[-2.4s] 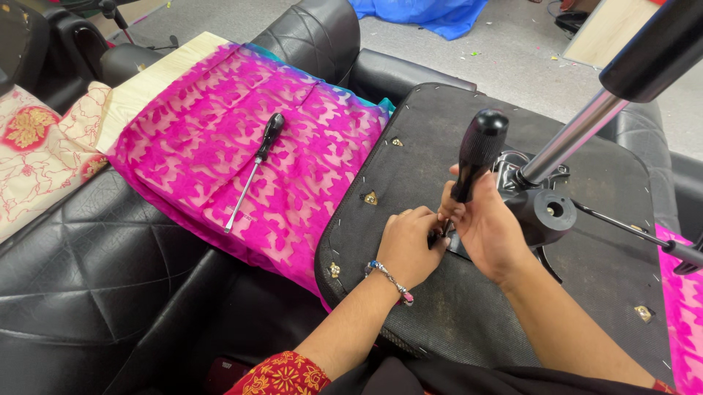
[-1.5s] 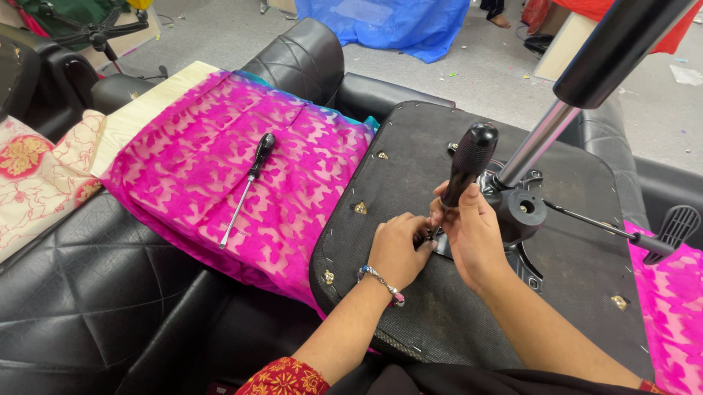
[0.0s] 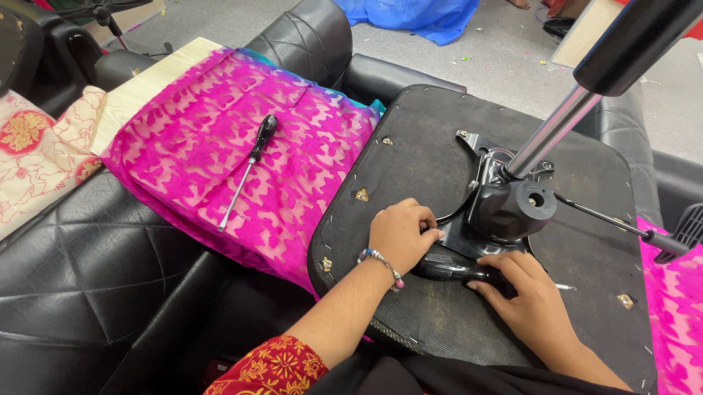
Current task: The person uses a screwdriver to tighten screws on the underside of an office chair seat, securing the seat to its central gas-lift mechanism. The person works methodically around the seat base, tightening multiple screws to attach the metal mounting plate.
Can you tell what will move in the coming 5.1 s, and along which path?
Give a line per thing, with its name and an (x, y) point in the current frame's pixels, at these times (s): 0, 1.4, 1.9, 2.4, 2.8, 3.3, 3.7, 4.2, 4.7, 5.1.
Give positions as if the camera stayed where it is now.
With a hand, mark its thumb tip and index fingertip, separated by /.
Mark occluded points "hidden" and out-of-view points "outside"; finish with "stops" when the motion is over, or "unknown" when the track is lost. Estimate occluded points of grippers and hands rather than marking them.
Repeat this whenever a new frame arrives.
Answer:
large black-handled screwdriver: (475, 273) (441, 256) stops
right hand: (472, 288)/(482, 261) (450, 259)/(449, 234) stops

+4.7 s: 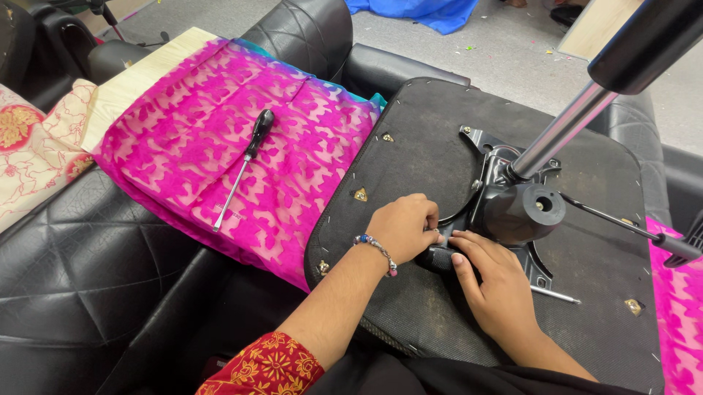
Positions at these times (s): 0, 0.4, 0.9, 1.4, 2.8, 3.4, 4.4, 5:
left hand: (440, 237)/(427, 232) (442, 243)/(443, 221) (445, 241)/(427, 231) (444, 241)/(432, 231) (436, 241)/(442, 228) (448, 241)/(432, 228) stops

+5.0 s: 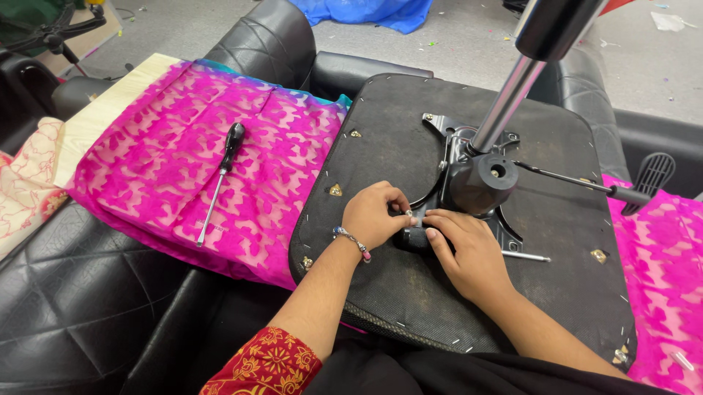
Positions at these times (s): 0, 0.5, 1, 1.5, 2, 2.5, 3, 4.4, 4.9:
large black-handled screwdriver: (420, 237) (420, 237) (444, 246) (457, 250) (437, 168) (466, 135) (435, 136) (436, 145) (444, 142)
right hand: (430, 234)/(427, 220) (431, 235)/(427, 221) (440, 255)/(438, 233) (479, 269)/(485, 253) (456, 201)/(431, 193) (433, 162)/(440, 140) (421, 172)/(421, 148) (423, 179)/(427, 161) (436, 173)/(426, 155)

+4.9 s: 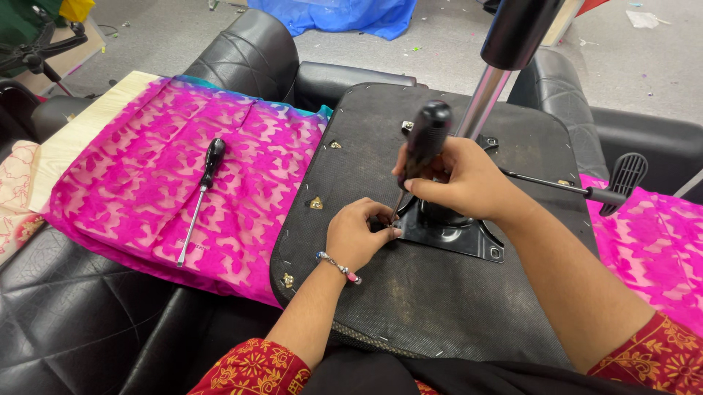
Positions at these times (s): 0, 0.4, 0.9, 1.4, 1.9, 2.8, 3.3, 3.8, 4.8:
large black-handled screwdriver: (418, 157) (425, 158) (432, 154) (413, 150) (425, 160) (424, 149) (414, 151) (410, 156) (425, 151)
right hand: (409, 189)/(400, 171) (400, 183)/(398, 169) (403, 174)/(416, 154) (407, 174)/(401, 151) (408, 186)/(411, 153) (402, 175)/(406, 156) (406, 178)/(399, 153) (402, 183)/(392, 145) (399, 182)/(402, 162)

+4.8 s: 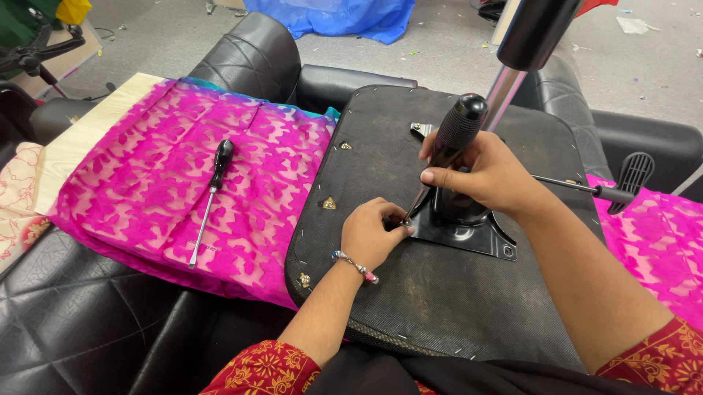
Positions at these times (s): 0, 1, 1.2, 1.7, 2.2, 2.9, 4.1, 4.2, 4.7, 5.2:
large black-handled screwdriver: (447, 149) (444, 141) (445, 146) (436, 145) (431, 150) (442, 143) (452, 148) (448, 148) (446, 148) (438, 149)
right hand: (422, 180)/(423, 160) (431, 170)/(425, 145) (422, 173)/(422, 156) (430, 170)/(422, 147) (423, 181)/(419, 160) (432, 171)/(427, 151) (424, 177)/(423, 154) (421, 181)/(416, 155) (424, 179)/(416, 145) (426, 174)/(419, 150)

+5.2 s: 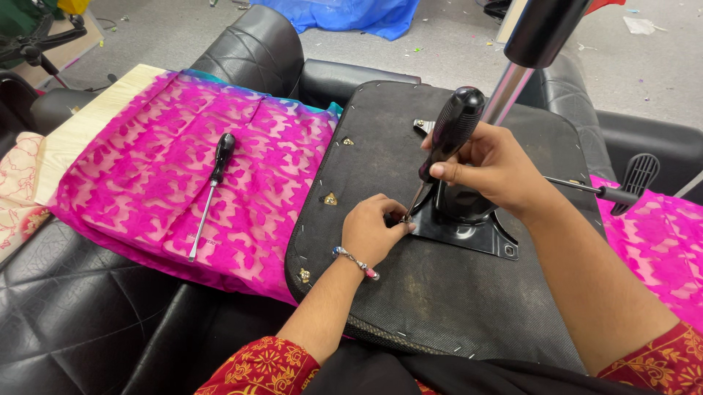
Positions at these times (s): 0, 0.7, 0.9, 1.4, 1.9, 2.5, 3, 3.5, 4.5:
right hand: (431, 170)/(424, 146) (429, 167)/(426, 140) (440, 163)/(431, 139) (435, 171)/(425, 127) (438, 165)/(430, 146) (435, 160)/(428, 139) (437, 169)/(429, 147) (439, 164)/(436, 137) (429, 165)/(429, 146)

